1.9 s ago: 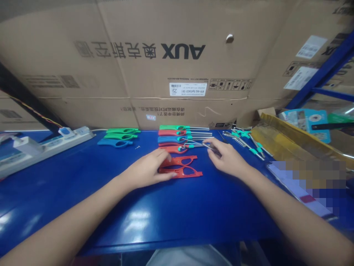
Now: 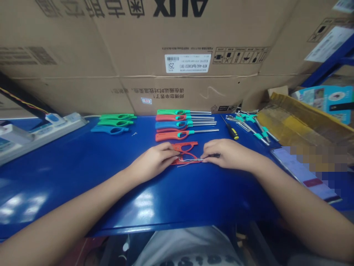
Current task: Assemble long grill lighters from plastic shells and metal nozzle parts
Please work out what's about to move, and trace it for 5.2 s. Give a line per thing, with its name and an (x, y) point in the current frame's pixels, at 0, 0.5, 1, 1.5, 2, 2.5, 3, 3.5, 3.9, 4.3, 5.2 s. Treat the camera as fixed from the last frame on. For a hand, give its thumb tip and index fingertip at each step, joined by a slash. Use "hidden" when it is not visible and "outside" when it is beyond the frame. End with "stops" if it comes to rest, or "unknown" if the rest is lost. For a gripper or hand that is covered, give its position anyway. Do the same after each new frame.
left hand: (176, 158)/(182, 156) (176, 158)/(180, 159) (177, 165)/(181, 156) (169, 167)/(181, 154) (173, 164)/(179, 155) (175, 168)/(179, 160) (184, 161)/(179, 164) (182, 160)/(183, 160) (181, 161)/(184, 159) (183, 161)/(185, 163) (180, 168)/(190, 165)
right hand: (204, 160)/(202, 163) (207, 158)/(209, 166) (206, 158)/(212, 165) (207, 159)/(212, 165) (204, 161)/(206, 164) (202, 159)/(201, 161) (200, 163)/(200, 165) (202, 161)/(202, 162) (203, 161)/(204, 161) (201, 163)/(204, 163) (199, 164)/(197, 164)

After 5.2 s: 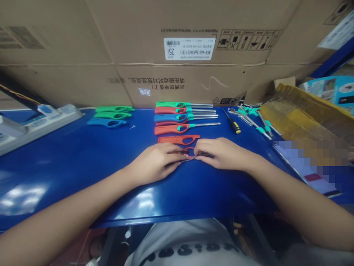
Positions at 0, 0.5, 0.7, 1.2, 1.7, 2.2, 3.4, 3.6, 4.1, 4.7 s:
metal nozzle tube with teal collar and wires: (206, 155) (206, 154) (208, 153) (206, 153) (208, 155) (212, 152) (218, 150) stops
teal plastic trigger: hidden hidden hidden hidden hidden hidden (243, 113) (243, 114) (217, 118) (200, 138)
left hand: (180, 163)/(190, 159) (180, 161)/(190, 159) (180, 161)/(191, 159) (180, 163)/(191, 160) (181, 163)/(187, 161) (181, 165)/(189, 159) (178, 161)/(188, 158) (178, 161)/(188, 159) (177, 160)/(187, 157) (179, 158)/(185, 154)
right hand: (199, 158)/(197, 159) (195, 155)/(194, 156) (197, 151)/(195, 150) (197, 155)/(197, 156) (201, 157)/(196, 161) (204, 152)/(198, 155) (241, 115)/(239, 113) (242, 116)/(240, 113) (225, 117)/(222, 117) (206, 139)/(200, 135)

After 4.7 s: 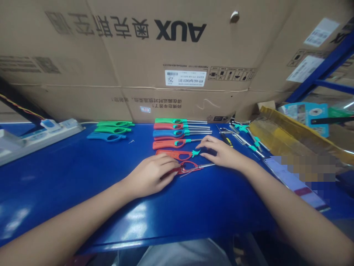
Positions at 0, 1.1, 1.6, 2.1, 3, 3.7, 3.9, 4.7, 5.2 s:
red plastic lighter shell half: (183, 168) (179, 169) stops
metal nozzle tube with teal collar and wires: (209, 165) (202, 165) (202, 166) (201, 166) (200, 166) (199, 167) (200, 167) (200, 164) (203, 165)
teal plastic trigger: (196, 153) (188, 166) (185, 168) (183, 168) (183, 172) (182, 172) (182, 171) (182, 169) (181, 167)
right hand: (202, 154)/(196, 150) (194, 167)/(194, 168) (192, 168)/(193, 171) (193, 170)/(192, 173) (190, 172)/(189, 172) (189, 175)/(189, 172) (186, 174)/(189, 171) (187, 172)/(191, 169) (199, 171)/(195, 162)

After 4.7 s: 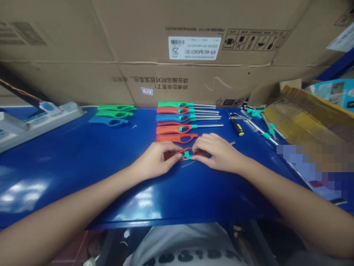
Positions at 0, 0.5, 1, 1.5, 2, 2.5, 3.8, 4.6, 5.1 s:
left hand: (184, 156)/(187, 153) (181, 154)/(184, 153) (180, 152)/(185, 151) (180, 152)/(185, 152) (180, 153)/(185, 151) (180, 153)/(186, 151) (177, 160)/(192, 157) stops
right hand: (192, 159)/(196, 155) (206, 158)/(202, 149) (205, 151)/(207, 153) (206, 150)/(204, 151) (200, 153)/(200, 153) (199, 154)/(203, 155) (199, 152)/(200, 154) (200, 153)/(199, 154) (200, 159)/(200, 160)

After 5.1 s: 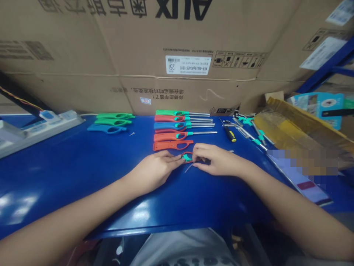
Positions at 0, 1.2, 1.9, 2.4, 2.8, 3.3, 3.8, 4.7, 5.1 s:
red plastic lighter shell half: (183, 158) (177, 161) (175, 162) (180, 161) stops
small clear valve with thin white tube: hidden (195, 139) (166, 141) (175, 153) (177, 153) (182, 156) (182, 157) stops
left hand: (173, 166)/(186, 161) (186, 161)/(188, 150) (168, 140)/(172, 146) (177, 149)/(175, 163) (176, 149)/(170, 163) (182, 157)/(178, 159) (183, 159)/(179, 159) (184, 160)/(179, 159) (184, 163)/(183, 163)
right hand: (196, 165)/(196, 165) (196, 146)/(199, 144) (189, 164)/(187, 165) (189, 159)/(183, 151) (189, 158)/(180, 152) (188, 159)/(190, 159) (189, 159)/(187, 159) (189, 160)/(187, 160) (189, 160)/(188, 162)

